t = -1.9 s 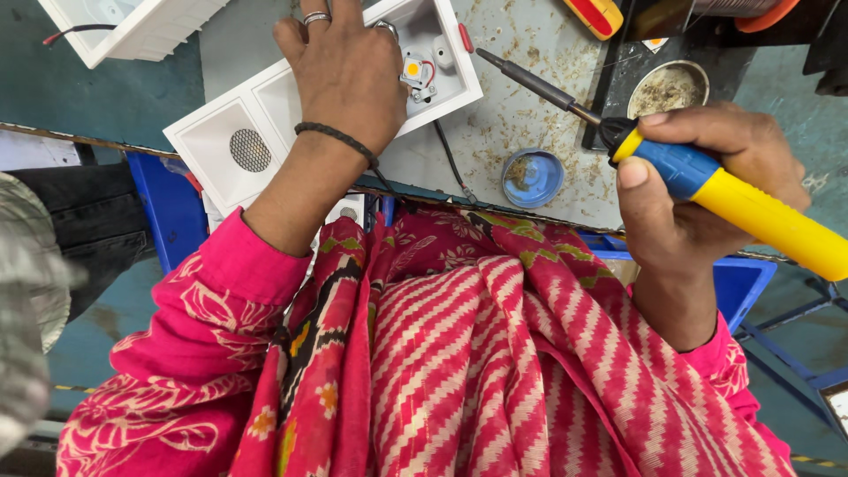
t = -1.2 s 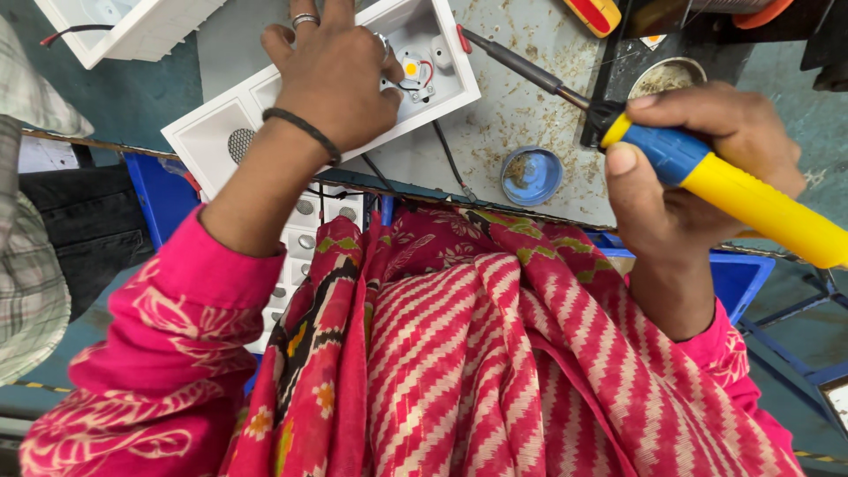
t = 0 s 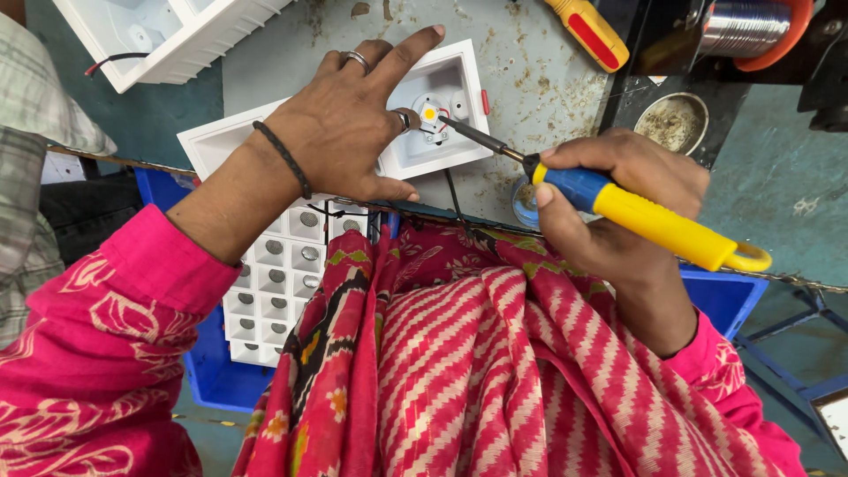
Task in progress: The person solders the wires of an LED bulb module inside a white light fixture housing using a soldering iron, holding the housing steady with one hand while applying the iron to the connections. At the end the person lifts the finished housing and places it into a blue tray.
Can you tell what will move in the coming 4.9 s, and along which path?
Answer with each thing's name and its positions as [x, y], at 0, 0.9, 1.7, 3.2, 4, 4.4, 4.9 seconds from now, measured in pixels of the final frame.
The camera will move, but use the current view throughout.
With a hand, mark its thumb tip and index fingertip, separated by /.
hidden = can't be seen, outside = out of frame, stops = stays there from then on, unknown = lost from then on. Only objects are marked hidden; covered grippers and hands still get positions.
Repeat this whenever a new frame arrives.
yellow and blue soldering iron: [576, 188] [704, 144] [645, 154] [605, 30] [597, 240] [588, 192] [581, 178]
white three-cell light housing with LED: [334, 136] [351, 134] [357, 126] [357, 126] [342, 148] [340, 135] [344, 133]
left hand: [405, 197]/[402, 122] [373, 119]/[377, 18] [230, 11]/outside outside [431, 194]/[411, 116] [412, 182]/[398, 111] [406, 181]/[401, 108]
right hand: [544, 176]/[564, 158] [674, 153]/[709, 125] [618, 142]/[653, 101] [554, 50]/[580, 11] [592, 264]/[598, 202] [578, 186]/[594, 168] [561, 174]/[578, 160]

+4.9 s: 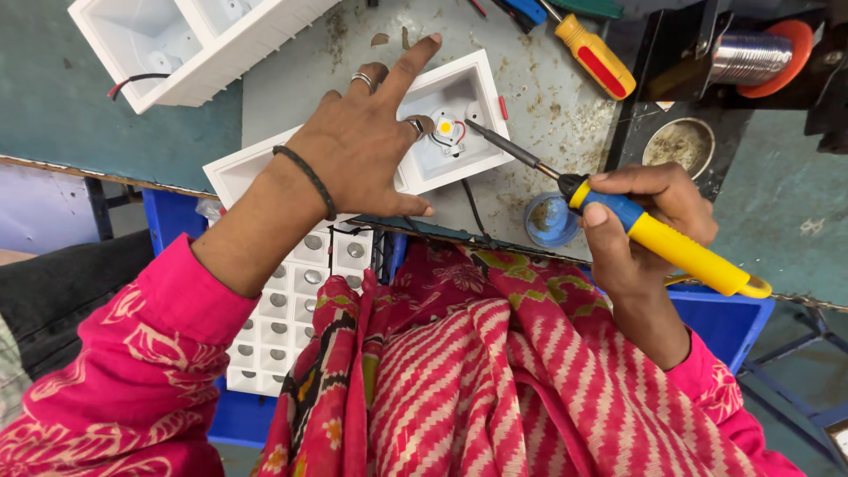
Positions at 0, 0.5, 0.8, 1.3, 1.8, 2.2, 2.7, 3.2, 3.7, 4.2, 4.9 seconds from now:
yellow and blue soldering iron: [610, 208] [619, 212] [622, 215] [618, 216] [624, 219] [628, 232] [645, 235] [648, 229] [642, 237] [570, 201] [544, 186]
left hand: [420, 208]/[416, 133] [408, 207]/[413, 132] [411, 213]/[410, 127] [427, 210]/[403, 131] [403, 140]/[401, 120] [412, 150]/[410, 132] [415, 145]/[414, 129] [408, 155]/[420, 139] [411, 160]/[419, 143] [411, 157]/[422, 134] [421, 152]/[429, 133]
right hand: [589, 203]/[605, 189] [599, 205]/[615, 185] [605, 207]/[621, 187] [602, 207]/[614, 187] [610, 212]/[624, 192] [616, 225]/[629, 207] [627, 226]/[639, 214] [634, 225]/[644, 209] [624, 232]/[637, 213] [556, 196]/[562, 185] [527, 189]/[533, 174]

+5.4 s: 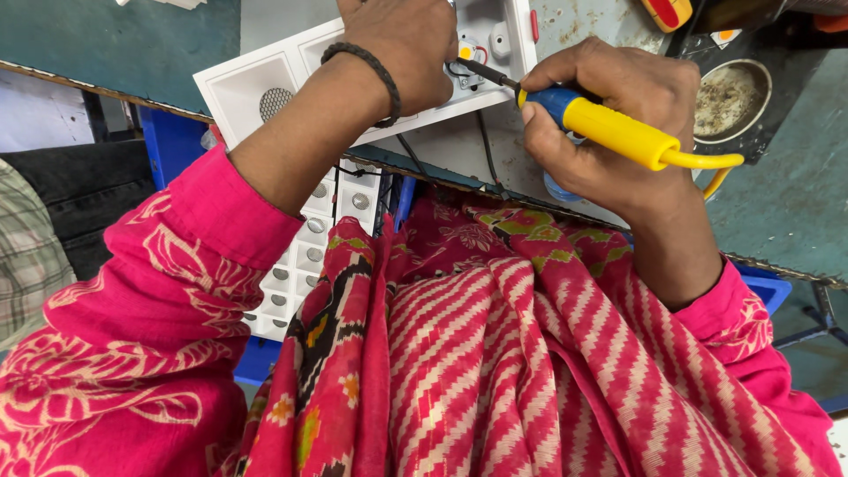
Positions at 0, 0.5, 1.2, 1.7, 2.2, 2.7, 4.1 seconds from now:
yellow and blue soldering iron: [555, 105] [553, 109] [659, 153] [697, 198] [710, 199] [720, 195] [711, 196]
white three-cell light housing with LED: [367, 72] [369, 70] [361, 67] [357, 66] [351, 55] [348, 59] [343, 60]
left hand: [433, 81]/[442, 63] [435, 79]/[440, 62] [426, 82]/[442, 55] [419, 63]/[426, 60] [416, 48]/[423, 41] [406, 64]/[420, 51] [411, 51]/[413, 43]
right hand: [535, 107]/[545, 93] [530, 108]/[541, 94] [641, 151]/[656, 129] [683, 184]/[703, 177] [688, 189]/[706, 179] [699, 180]/[716, 170] [689, 190]/[707, 177]

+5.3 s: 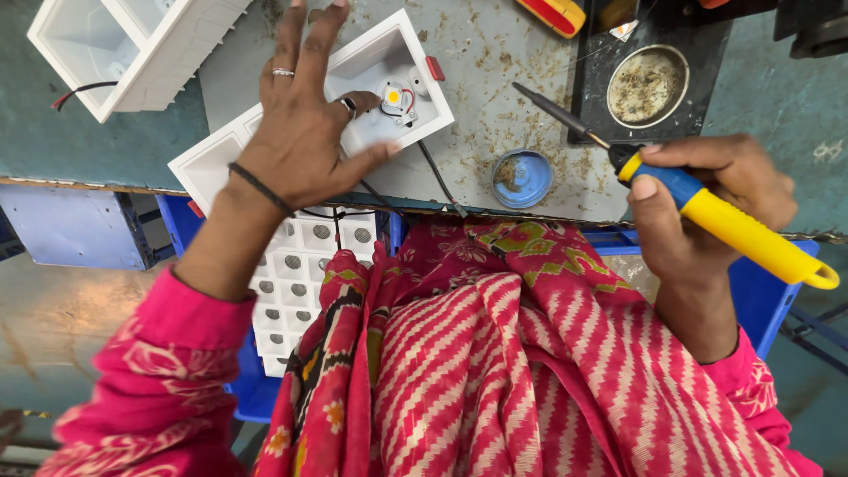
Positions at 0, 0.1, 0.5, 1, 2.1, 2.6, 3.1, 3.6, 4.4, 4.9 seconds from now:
yellow and blue soldering iron: [666, 183] [668, 180] [672, 176] [671, 177] [666, 186] [663, 189] [668, 226] [645, 170] [624, 157] [619, 133]
left hand: [393, 155]/[370, 107] [384, 177]/[365, 105] [369, 171]/[355, 102] [372, 174]/[349, 98] [373, 180]/[369, 102] [373, 177]/[372, 103] [374, 173]/[372, 103] [382, 170]/[380, 94] [383, 175]/[380, 104] [385, 173]/[382, 102]
right hand: [640, 174]/[661, 161] [643, 174]/[663, 159] [645, 171]/[666, 156] [647, 167]/[680, 153] [648, 179]/[677, 161] [642, 185]/[671, 169] [649, 211]/[666, 203] [624, 156]/[642, 150] [608, 149]/[624, 143] [602, 128]/[616, 122]

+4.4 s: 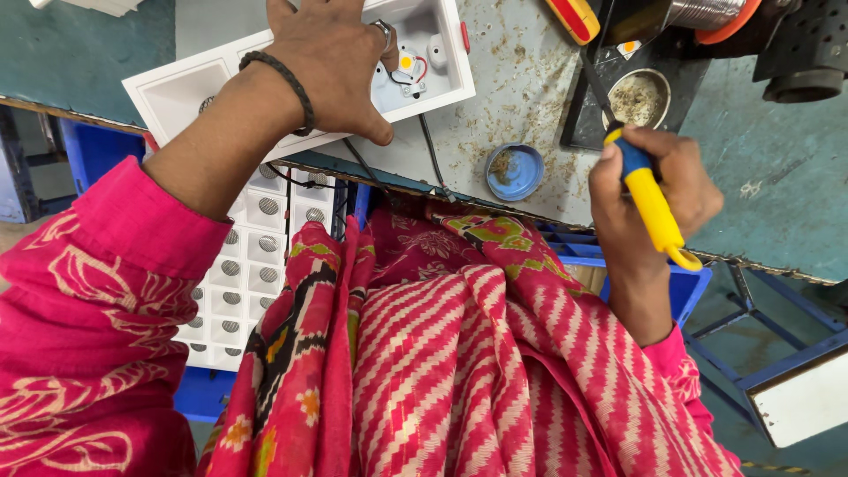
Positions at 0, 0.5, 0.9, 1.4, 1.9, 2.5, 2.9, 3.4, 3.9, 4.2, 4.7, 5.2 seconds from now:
yellow and blue soldering iron: [631, 156] [630, 133] [640, 149] [683, 185] [546, 120] [511, 113] [502, 114] [516, 118] [542, 129] [517, 123] [507, 120] [502, 125]
white three-cell light housing with LED: [301, 76] [304, 71] [308, 71] [310, 67] [310, 62] [310, 63] [310, 63] [312, 65] [316, 69] stops
left hand: [377, 144]/[383, 67] [381, 142]/[388, 66] [381, 144]/[389, 64] [385, 138]/[392, 64] [387, 135]/[397, 53] [392, 133]/[398, 50] [391, 134]/[398, 50] [397, 144]/[400, 53] [406, 149]/[396, 53] stops
right hand: [617, 147]/[633, 143] [614, 127]/[630, 122] [620, 139]/[637, 135] [675, 169]/[691, 155] [526, 115]/[541, 105] [491, 109]/[506, 96] [479, 111]/[497, 97] [497, 112]/[513, 99] [516, 120]/[532, 109] [497, 120]/[514, 106] [488, 116]/[501, 102] [484, 120]/[499, 109]

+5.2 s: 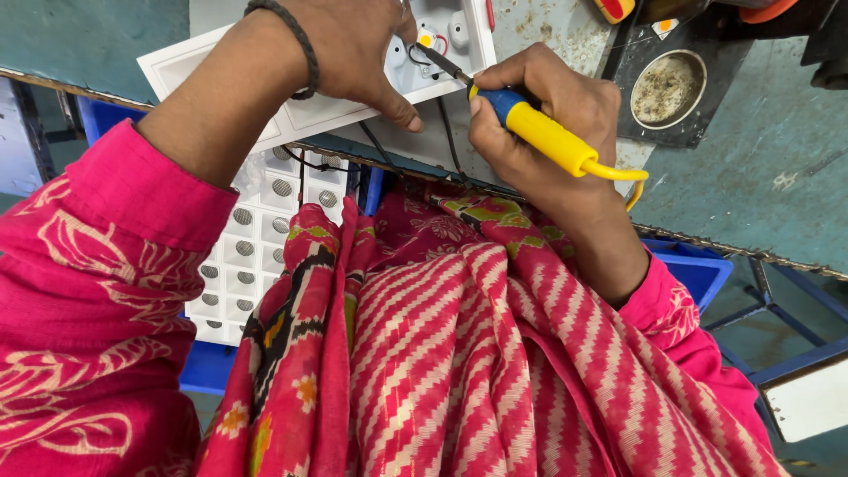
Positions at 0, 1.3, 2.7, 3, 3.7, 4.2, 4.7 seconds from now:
yellow and blue soldering iron: [500, 103] [555, 102] [528, 106] [513, 109] [531, 96] [525, 89] [539, 98]
left hand: [403, 133]/[399, 33] [390, 115]/[392, 37] [391, 114]/[385, 54] [389, 116]/[384, 57] [396, 114]/[403, 37] stops
right hand: [481, 99]/[497, 87] [538, 97]/[552, 85] [507, 101]/[520, 88] [492, 104]/[507, 91] [510, 92]/[523, 78] [506, 85]/[518, 73] [517, 94]/[527, 79]

